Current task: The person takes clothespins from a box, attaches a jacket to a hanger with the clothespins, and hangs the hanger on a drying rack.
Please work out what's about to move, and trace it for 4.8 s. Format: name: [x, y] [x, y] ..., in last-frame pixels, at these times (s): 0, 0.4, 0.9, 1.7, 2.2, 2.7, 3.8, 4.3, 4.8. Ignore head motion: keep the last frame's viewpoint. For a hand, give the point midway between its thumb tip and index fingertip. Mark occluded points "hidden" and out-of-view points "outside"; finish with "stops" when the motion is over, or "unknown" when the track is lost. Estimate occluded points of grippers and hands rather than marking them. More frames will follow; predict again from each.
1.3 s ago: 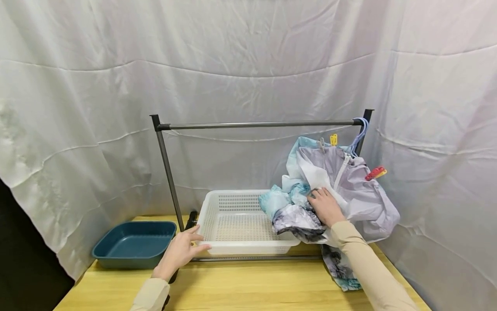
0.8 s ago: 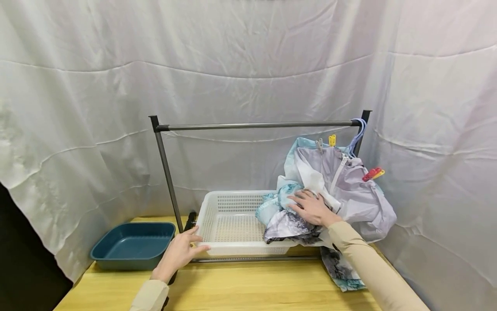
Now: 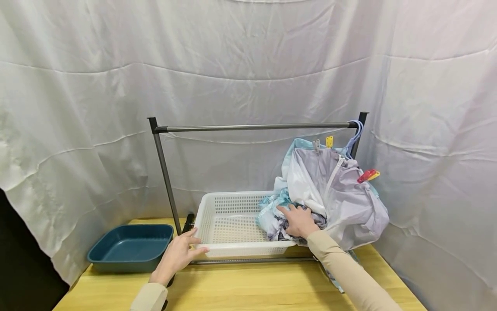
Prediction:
right hand: [283, 217] [284, 213] [300, 197] [288, 213] [286, 216] [289, 226] [300, 217] [302, 215] [296, 217]

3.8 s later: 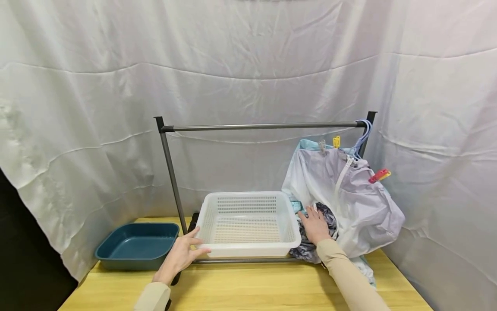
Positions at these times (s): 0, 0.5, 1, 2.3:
left hand: [209, 247] [216, 246] [217, 246] [224, 239]
right hand: [305, 220] [307, 217] [301, 219] [291, 230]

